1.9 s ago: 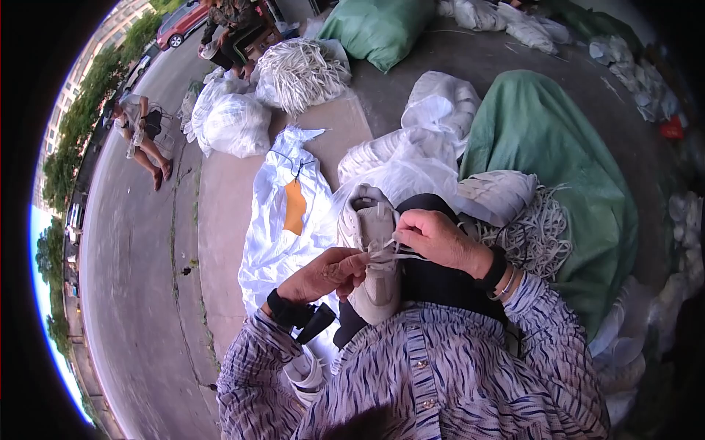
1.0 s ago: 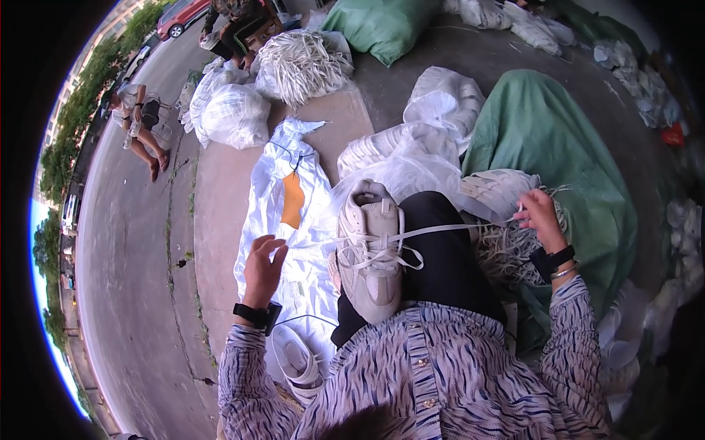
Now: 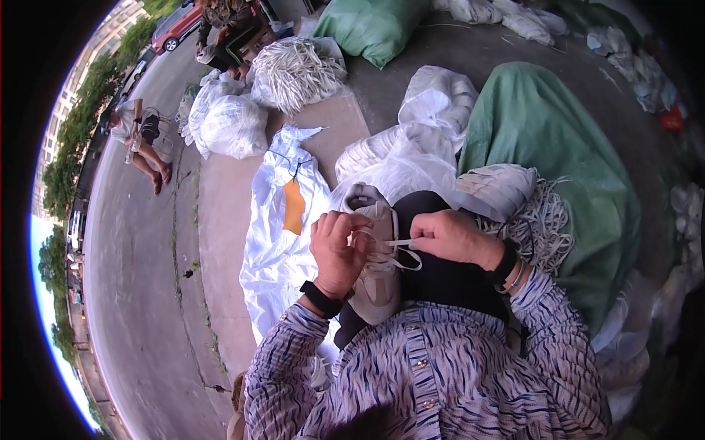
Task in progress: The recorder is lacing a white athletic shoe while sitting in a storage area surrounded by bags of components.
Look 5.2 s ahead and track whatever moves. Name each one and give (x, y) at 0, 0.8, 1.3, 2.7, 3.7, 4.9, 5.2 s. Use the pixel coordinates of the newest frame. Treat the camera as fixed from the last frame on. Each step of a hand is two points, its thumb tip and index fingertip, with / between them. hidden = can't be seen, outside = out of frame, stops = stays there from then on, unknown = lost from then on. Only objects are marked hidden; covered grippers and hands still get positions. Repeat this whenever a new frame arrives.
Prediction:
left hand: (364, 233)/(363, 225) (355, 255)/(347, 251) (265, 210)/(269, 206) (367, 229)/(364, 218) (366, 240)/(372, 227) (192, 254)/(195, 242) (199, 276)/(197, 270)
right hand: (414, 244)/(422, 240) (404, 277)/(404, 267) (412, 257)/(406, 248) (395, 236)/(399, 231) (392, 236)/(390, 224) (567, 198)/(560, 199) (583, 224)/(580, 219)

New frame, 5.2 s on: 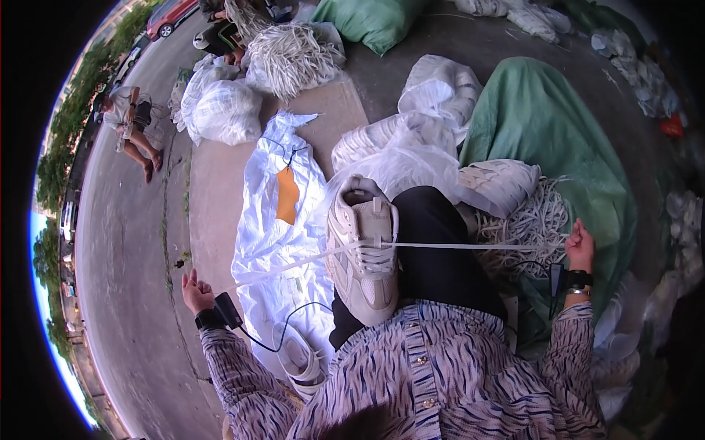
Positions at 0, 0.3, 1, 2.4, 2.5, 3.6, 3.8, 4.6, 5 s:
white shoelace: (374, 249) (366, 251) (369, 252) (371, 254) (372, 254) (409, 243) (381, 210) (378, 249) (384, 249)
left hand: (185, 279)/(183, 272) (284, 230)/(285, 217) (338, 248)/(342, 250) (349, 239)/(352, 218) (349, 241)/(354, 216) (385, 256)/(384, 246) (390, 264)/(387, 255) (356, 242)/(357, 233) (360, 244)/(361, 229)
right hand: (576, 219)/(573, 214) (444, 205)/(439, 194) (399, 239)/(402, 237) (400, 236)/(398, 233) (401, 237)/(398, 233) (400, 212)/(403, 210) (390, 109)/(381, 116) (386, 246)/(390, 238) (399, 250)/(397, 244)

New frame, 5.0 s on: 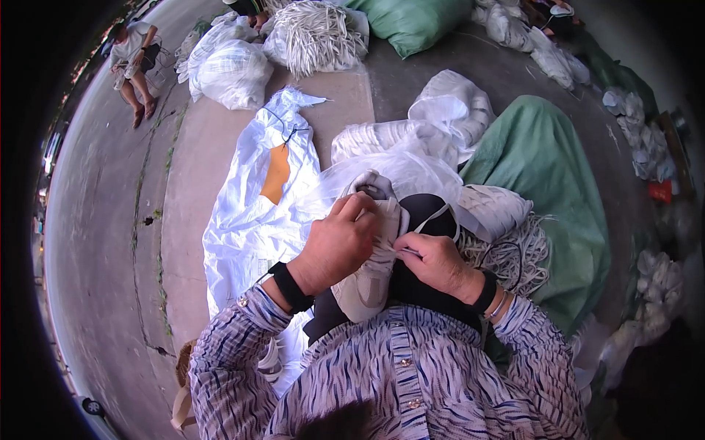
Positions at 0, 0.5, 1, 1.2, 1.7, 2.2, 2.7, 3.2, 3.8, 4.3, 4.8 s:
white athletic shoe: (369, 253) (369, 251) (367, 251) (366, 248) (364, 249) (359, 249) (360, 253) (370, 257) (367, 252) (398, 270) (370, 250)
white shoelace: (387, 249) (379, 250) (381, 247) (381, 247) (376, 249) (367, 247) (368, 252) (388, 238) (414, 221) (511, 221) (381, 238)
left hand: (366, 239)/(371, 224) (351, 236)/(355, 229) (365, 231)/(368, 215) (358, 236)/(366, 231) (357, 247)/(351, 247) (317, 242)/(318, 229) (345, 235)/(347, 213) (369, 237)/(370, 225) (349, 226)/(359, 222) (430, 244)/(435, 238) (171, 181)/(177, 179)
right hand: (401, 253)/(401, 247) (395, 236)/(390, 229) (407, 258)/(394, 251) (410, 258)/(394, 241) (404, 253)/(396, 248) (372, 225)/(367, 230) (372, 214)/(376, 212) (415, 228)/(408, 241) (614, 156)/(613, 153) (688, 139)/(689, 143) (591, 212)/(583, 212)

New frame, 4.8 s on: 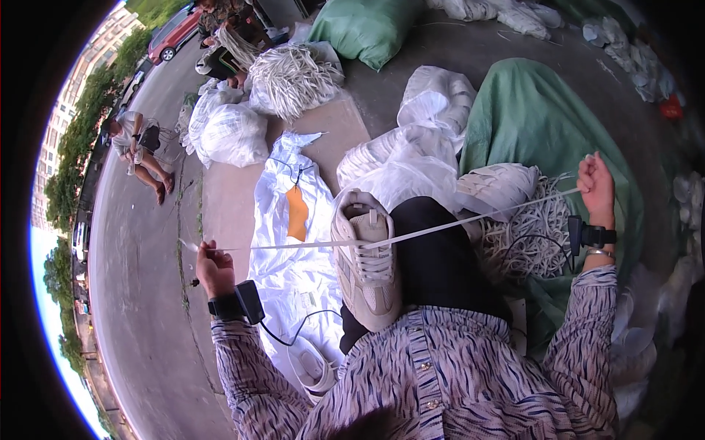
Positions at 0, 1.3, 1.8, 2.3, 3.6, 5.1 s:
left hand: (200, 244)/(204, 241) (346, 247)/(350, 255) (344, 243)/(344, 253) (351, 237)/(351, 219) (357, 224)/(364, 214) (328, 235)/(336, 240)
right hand: (594, 155)/(586, 157) (400, 237)/(405, 237) (406, 240)/(403, 241) (397, 238)/(395, 235) (363, 165)/(365, 163) (399, 228)/(405, 233)

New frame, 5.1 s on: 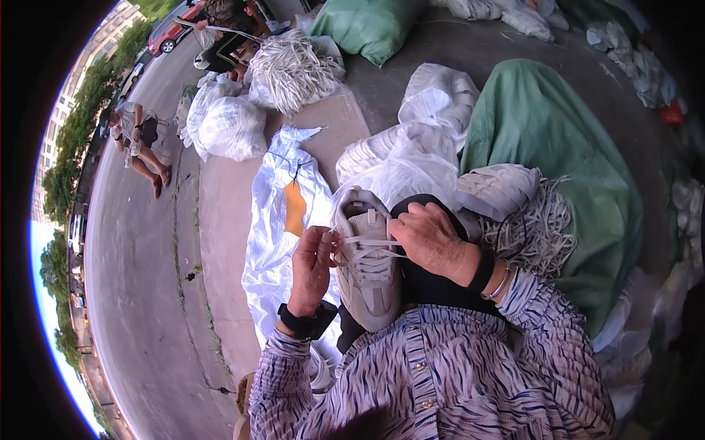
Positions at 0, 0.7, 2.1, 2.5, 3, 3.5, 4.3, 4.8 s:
white athletic shoe: (367, 261) (366, 260) (364, 262) (363, 262) (367, 260) (366, 260) (351, 261) (348, 269)
white shoelace: (372, 252) (375, 253) (372, 253) (368, 255) (377, 253) (370, 259) (359, 255) (342, 269)
left hand: (328, 233)/(336, 238) (335, 243)/(342, 252) (344, 238)/(349, 248) (350, 235)/(346, 242) (341, 231)/(351, 241) (322, 238)/(334, 248) (302, 244)/(323, 255) (312, 223)/(323, 220)
right hand: (401, 228)/(406, 233) (403, 231)/(398, 227) (367, 234)/(360, 231) (364, 235)/(358, 231) (426, 182)/(428, 181) (409, 253)/(414, 260) (402, 238)/(401, 243) (381, 229)/(369, 220)

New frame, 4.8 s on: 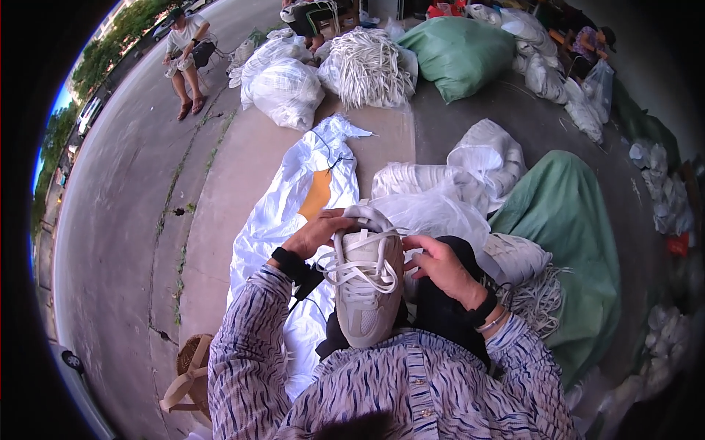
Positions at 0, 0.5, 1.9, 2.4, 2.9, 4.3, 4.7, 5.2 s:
white athletic shoe: (367, 277) (369, 274) (205, 394) (253, 328) (270, 344) hidden hidden hidden
white shoelace: (360, 275) (359, 265) (228, 385) (258, 381) (268, 386) hidden hidden hidden
left hand: (351, 220)/(360, 222) (354, 230)/(362, 223) (258, 399)/(244, 399) (277, 355)/(272, 346) (290, 370)/(288, 369) (340, 260)/(349, 253) (352, 247)/(357, 238) (344, 259)/(359, 249)
right hand: (415, 253)/(405, 241) (386, 204)/(380, 206) (350, 289)/(345, 282) (384, 266)/(376, 263) (422, 255)/(414, 251) (454, 254)/(456, 254) (463, 270)/(463, 275) (500, 269)/(483, 269)

